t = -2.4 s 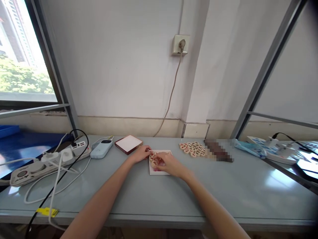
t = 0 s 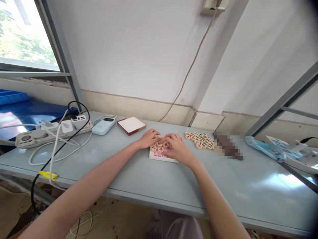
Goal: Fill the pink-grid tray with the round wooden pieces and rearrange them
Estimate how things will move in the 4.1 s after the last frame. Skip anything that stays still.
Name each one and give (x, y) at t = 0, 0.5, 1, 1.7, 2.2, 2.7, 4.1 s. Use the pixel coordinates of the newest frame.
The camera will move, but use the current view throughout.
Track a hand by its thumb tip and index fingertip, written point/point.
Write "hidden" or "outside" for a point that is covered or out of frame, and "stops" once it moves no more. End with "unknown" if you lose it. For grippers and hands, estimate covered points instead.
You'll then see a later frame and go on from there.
round wooden piece with red character: hidden hidden hidden hidden (173, 142) (166, 149) hidden
left hand: (162, 138)/(161, 137) (164, 149)/(163, 136) (162, 148)/(162, 137) (161, 144)/(160, 137) (164, 144)/(162, 137) (163, 146)/(162, 137) (167, 146)/(162, 137)
right hand: (163, 152)/(162, 146) (171, 142)/(170, 137) (169, 145)/(166, 143) (196, 145)/(195, 145) (175, 143)/(174, 140) (169, 151)/(167, 148) (198, 150)/(198, 149)

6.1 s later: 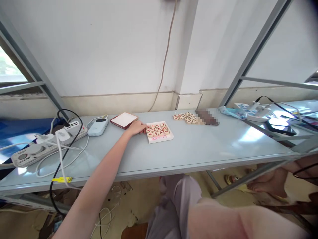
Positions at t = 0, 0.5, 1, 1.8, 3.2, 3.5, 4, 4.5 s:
white tray with pink grid: (158, 132) (158, 132) (158, 132) (158, 132) (158, 132) (158, 132) (158, 132) (158, 123)
round wooden piece with red character: hidden hidden hidden (177, 121) (156, 129) (155, 129) (155, 129) hidden
left hand: (147, 126)/(144, 133) (149, 126)/(146, 134) (147, 122)/(146, 129) (149, 121)/(146, 130) (152, 123)/(148, 126) (152, 124)/(148, 127) stops

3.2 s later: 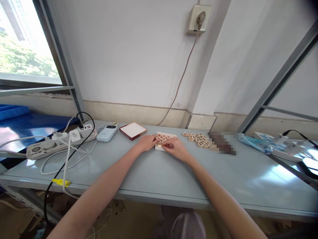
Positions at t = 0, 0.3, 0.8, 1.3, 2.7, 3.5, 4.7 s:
round wooden piece with red character: hidden hidden hidden (187, 135) (175, 140) (174, 145) hidden
left hand: (160, 139)/(156, 141) (161, 140)/(156, 142) (161, 140)/(156, 144) (161, 142)/(155, 144) (161, 139)/(160, 133) stops
right hand: (163, 145)/(160, 147) (164, 145)/(161, 148) (163, 145)/(160, 146) (191, 133)/(187, 138) (174, 143)/(173, 141) (170, 143)/(172, 148) (175, 146)/(173, 143)

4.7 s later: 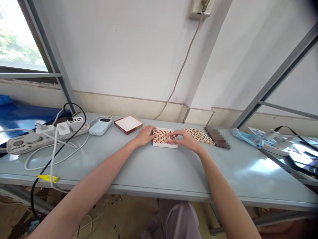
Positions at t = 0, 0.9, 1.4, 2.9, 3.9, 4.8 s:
white tray with pink grid: (165, 137) (165, 137) (164, 138) (165, 138) (171, 146) (172, 146)
left hand: (156, 135)/(156, 130) (156, 134)/(156, 131) (156, 135)/(157, 131) (157, 135)/(156, 127) (161, 138)/(162, 133) (161, 139)/(163, 138)
right hand: (171, 140)/(169, 138) (184, 133)/(184, 128) (180, 134)/(178, 132) (183, 134)/(183, 128) (173, 135)/(171, 133) (189, 138)/(186, 137)

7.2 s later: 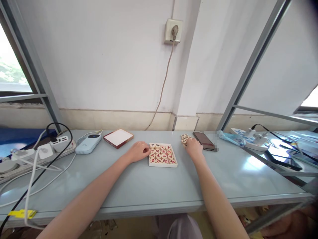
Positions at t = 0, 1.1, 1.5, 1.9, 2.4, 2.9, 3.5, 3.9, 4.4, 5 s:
round wooden piece with black character: (185, 143) (167, 147) (167, 146) (167, 146) (167, 146) hidden hidden hidden hidden hidden
round wooden piece with black character: hidden hidden hidden hidden (182, 142) (170, 145) hidden hidden hidden hidden
round wooden piece with black character: hidden hidden hidden hidden hidden hidden hidden (177, 141) (165, 145) hidden
right hand: (186, 145)/(187, 144) (167, 147)/(167, 148) (166, 145)/(167, 148) (174, 142)/(174, 142) (183, 143)/(182, 144) (170, 145)/(170, 144) (180, 142)/(183, 136) (177, 142)/(176, 140) (166, 144)/(159, 140) (182, 144)/(180, 146)

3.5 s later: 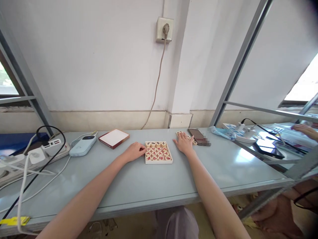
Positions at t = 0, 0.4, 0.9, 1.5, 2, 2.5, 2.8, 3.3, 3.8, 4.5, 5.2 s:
round wooden piece with black character: hidden (173, 139) (160, 143) hidden hidden hidden hidden hidden hidden hidden hidden
round wooden piece with black character: hidden hidden hidden (176, 140) (154, 146) (156, 146) hidden hidden hidden hidden hidden
right hand: (175, 139)/(178, 134) (172, 140)/(171, 138) (162, 142)/(155, 139) (177, 141)/(176, 143) (155, 148)/(154, 145) (156, 150)/(156, 146) (161, 146)/(159, 143) (161, 145)/(161, 142) (161, 143)/(160, 140) (163, 141)/(162, 141) (173, 142)/(174, 142)

